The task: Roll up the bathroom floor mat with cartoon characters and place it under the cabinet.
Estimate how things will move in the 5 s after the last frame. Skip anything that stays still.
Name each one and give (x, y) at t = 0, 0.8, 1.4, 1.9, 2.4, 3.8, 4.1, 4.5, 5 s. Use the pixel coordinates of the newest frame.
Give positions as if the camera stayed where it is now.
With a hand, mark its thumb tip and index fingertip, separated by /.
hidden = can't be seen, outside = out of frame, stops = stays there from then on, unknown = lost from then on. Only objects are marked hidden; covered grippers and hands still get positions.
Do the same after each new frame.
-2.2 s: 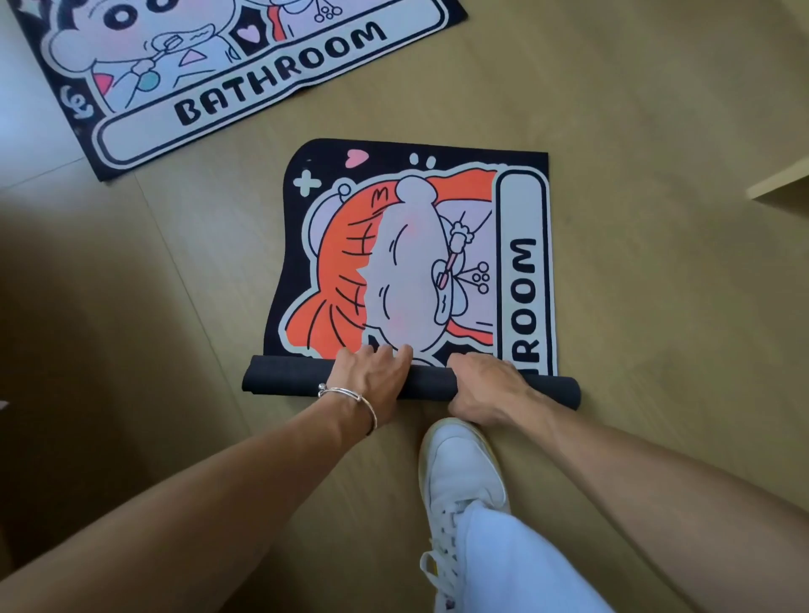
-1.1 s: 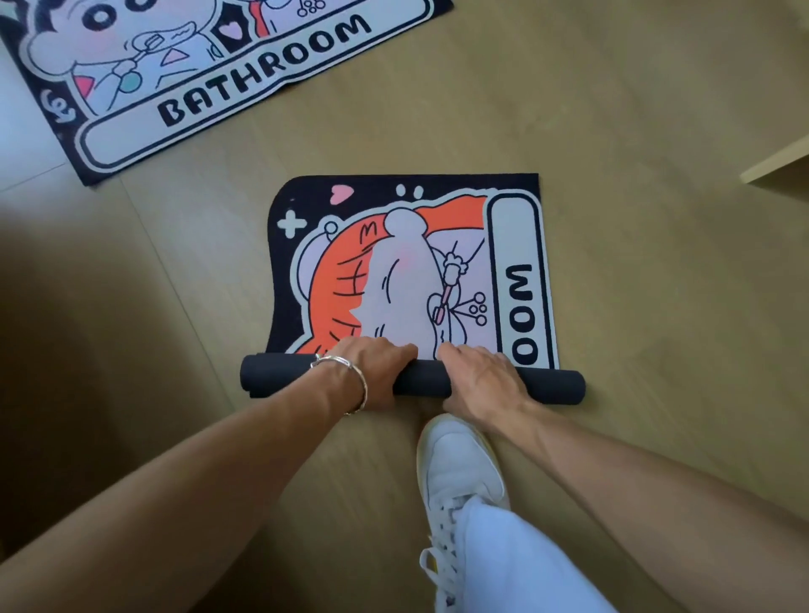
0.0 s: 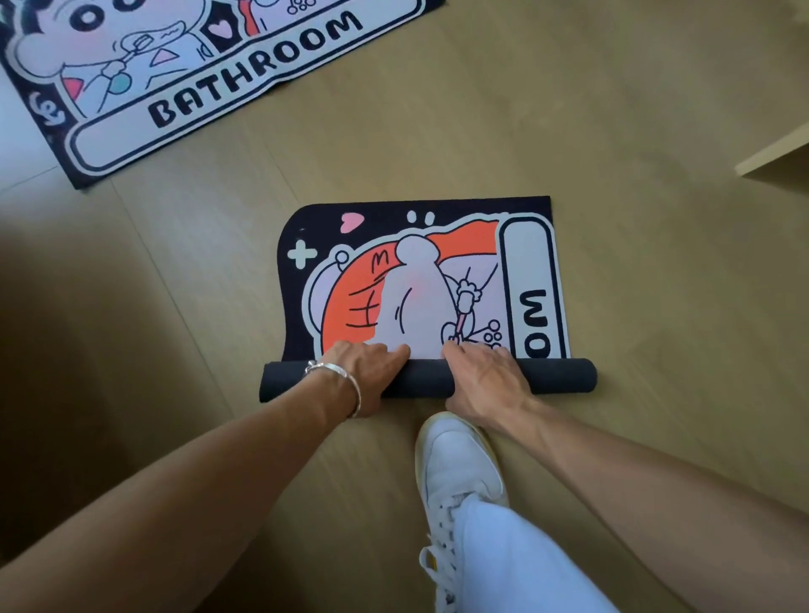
cartoon bathroom mat with black backing: (423, 303) (415, 315) (393, 322) (392, 332) (394, 330) (396, 357) (394, 360) (393, 360) (402, 353)
left hand: (379, 383)/(396, 355) (394, 388)/(418, 347) (387, 377)/(399, 352) (388, 383)/(404, 350) (382, 371)/(386, 343) (384, 376)/(390, 333) (379, 366)/(385, 328) (382, 373)/(385, 336) (398, 371)/(412, 312)
right hand: (452, 385)/(443, 355) (457, 388)/(451, 361) (448, 395)/(438, 363) (438, 401)/(429, 364) (437, 377)/(422, 342) (427, 376)/(417, 335) (418, 379)/(419, 339) (425, 379)/(420, 338) (438, 360)/(430, 329)

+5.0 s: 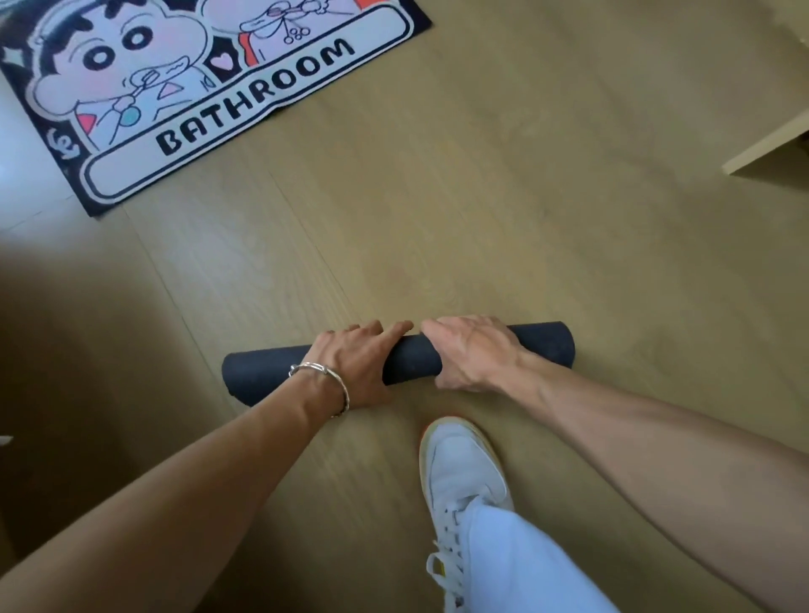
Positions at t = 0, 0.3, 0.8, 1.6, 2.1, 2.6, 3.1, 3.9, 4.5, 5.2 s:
cartoon bathroom mat with black backing: (402, 359) (381, 288) hidden hidden hidden hidden hidden outside outside outside
left hand: (399, 376)/(410, 318) (383, 294)/(386, 265) unknown
right hand: (437, 364)/(429, 335) (412, 291)/(405, 254) unknown

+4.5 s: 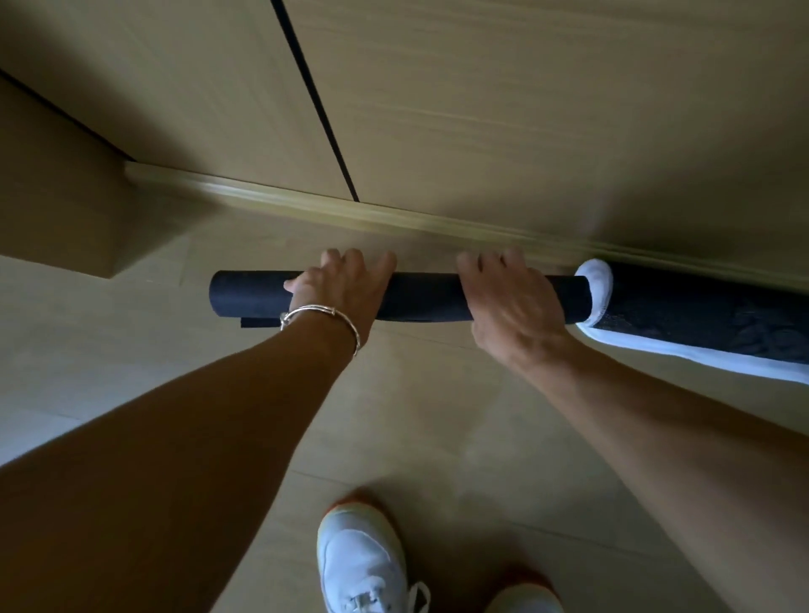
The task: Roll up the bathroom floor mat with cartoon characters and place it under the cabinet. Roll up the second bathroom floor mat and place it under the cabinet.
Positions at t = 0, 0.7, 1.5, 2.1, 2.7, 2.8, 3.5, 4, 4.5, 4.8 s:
cartoon bathroom mat with black backing: (404, 297) (442, 260) (426, 270) (426, 270) hidden hidden hidden hidden hidden hidden
left hand: (357, 315)/(375, 259) (422, 296)/(424, 238) unknown
right hand: (487, 315)/(468, 275) (475, 287)/(493, 258) unknown

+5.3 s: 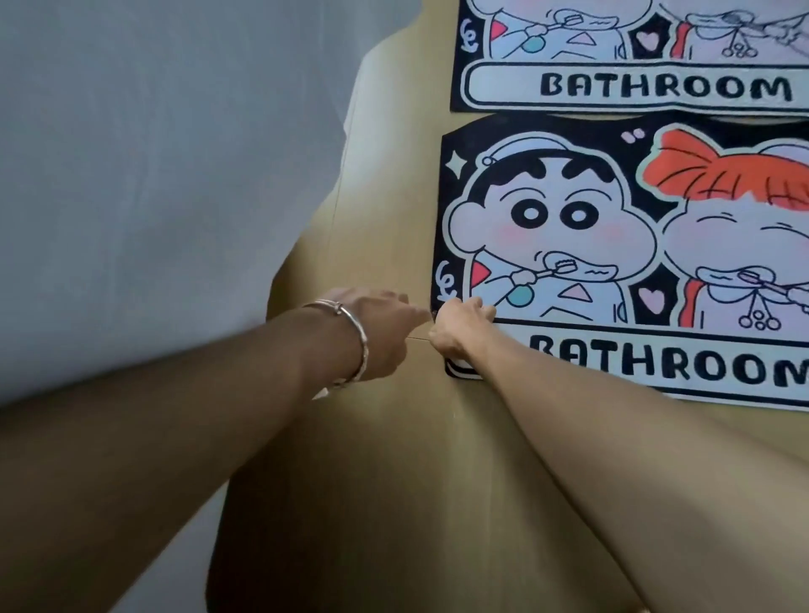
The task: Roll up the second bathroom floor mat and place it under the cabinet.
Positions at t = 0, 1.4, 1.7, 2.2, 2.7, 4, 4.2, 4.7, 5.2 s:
cartoon bathroom mat with black backing: (645, 259) (764, 373) (756, 373) (751, 371) (752, 369) (749, 372) (754, 366) stops
left hand: (409, 323)/(438, 303) (726, 547)/(724, 537) (691, 522)/(680, 515) (750, 572)/(788, 541) (676, 532)/(700, 520) (775, 551)/(766, 527) (775, 564)/(739, 517) (732, 511)/(740, 508) (734, 525)/(722, 492)
right hand: (441, 329)/(452, 316) outside outside outside/(779, 575) (771, 606)/(756, 588) (793, 604)/(773, 583) (797, 594)/(783, 569) (783, 579)/(781, 556) (772, 574)/(786, 565)

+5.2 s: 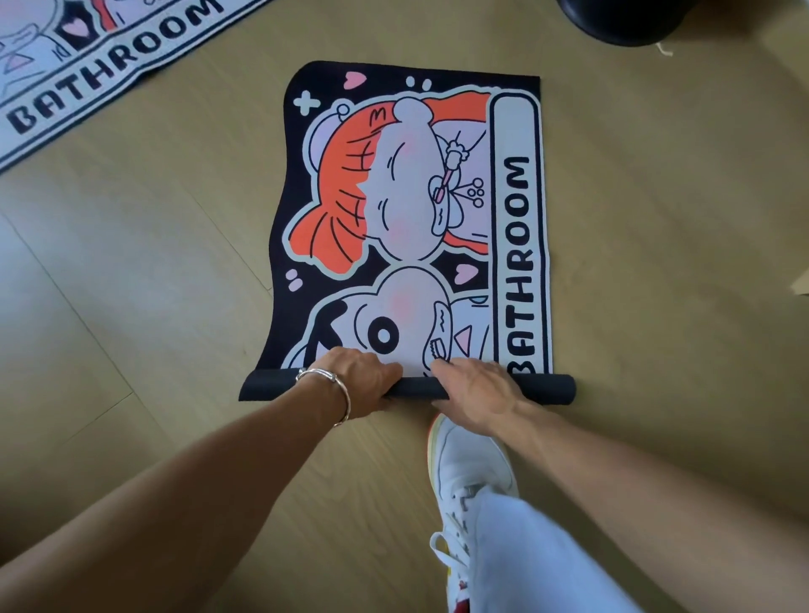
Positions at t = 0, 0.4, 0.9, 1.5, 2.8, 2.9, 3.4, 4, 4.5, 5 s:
cartoon bathroom mat with black backing: (412, 238) (415, 239) (417, 242) (428, 240) (426, 229) (410, 208) (412, 210) (402, 214) (396, 225) (392, 230)
left hand: (394, 387)/(385, 368) (380, 372)/(388, 361) (389, 373)/(399, 353) (387, 364)/(404, 338) (374, 353)/(402, 326) (355, 332)/(380, 308) (362, 322)/(382, 299) (368, 323)/(378, 306) (377, 334)/(391, 313) (386, 325)/(397, 311)
right hand: (433, 394)/(438, 380) (469, 385)/(455, 383) (472, 396)/(464, 386) (470, 379)/(468, 371) (463, 369)/(458, 352) (449, 349)/(444, 328) (452, 342)/(443, 320) (439, 333)/(435, 314) (440, 343)/(435, 325) (418, 340)/(412, 316)

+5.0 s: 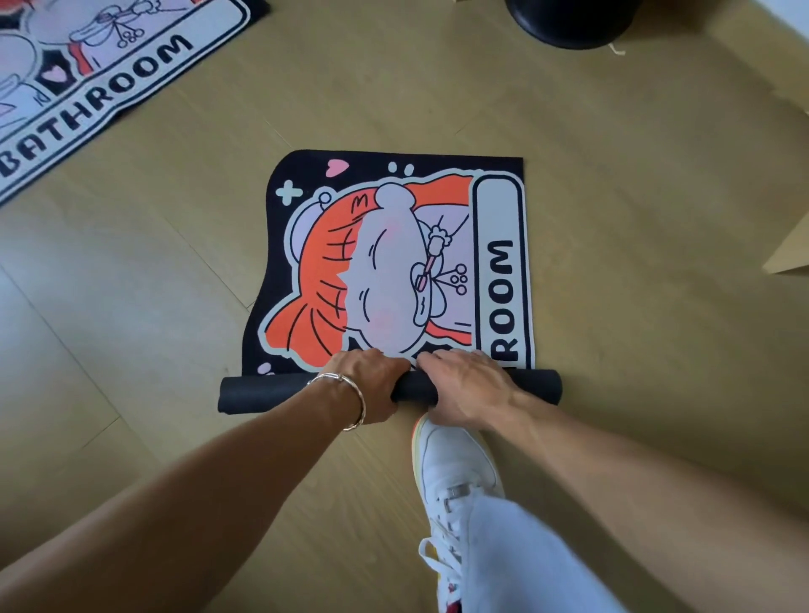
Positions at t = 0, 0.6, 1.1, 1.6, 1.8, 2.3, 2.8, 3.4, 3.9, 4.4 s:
cartoon bathroom mat with black backing: (394, 284) (412, 293) (401, 300) (403, 304) (410, 306) (403, 315) (399, 319) (395, 336) (407, 345) (399, 359)
left hand: (395, 383)/(405, 366) (381, 387)/(387, 365) (390, 395)/(400, 362) (386, 388)/(398, 363) (390, 377)/(408, 346) (388, 393)/(407, 361) (388, 377)/(394, 353) (385, 389)/(392, 359) (385, 382)/(401, 347) (383, 382)/(392, 346)
right hand: (430, 398)/(421, 372) (436, 395)/(426, 374) (437, 394)/(432, 368) (447, 388)/(431, 367) (450, 389)/(445, 365) (453, 389)/(443, 361) (443, 390)/(427, 354) (436, 392)/(428, 362) (438, 389)/(432, 359) (427, 390)/(419, 354)

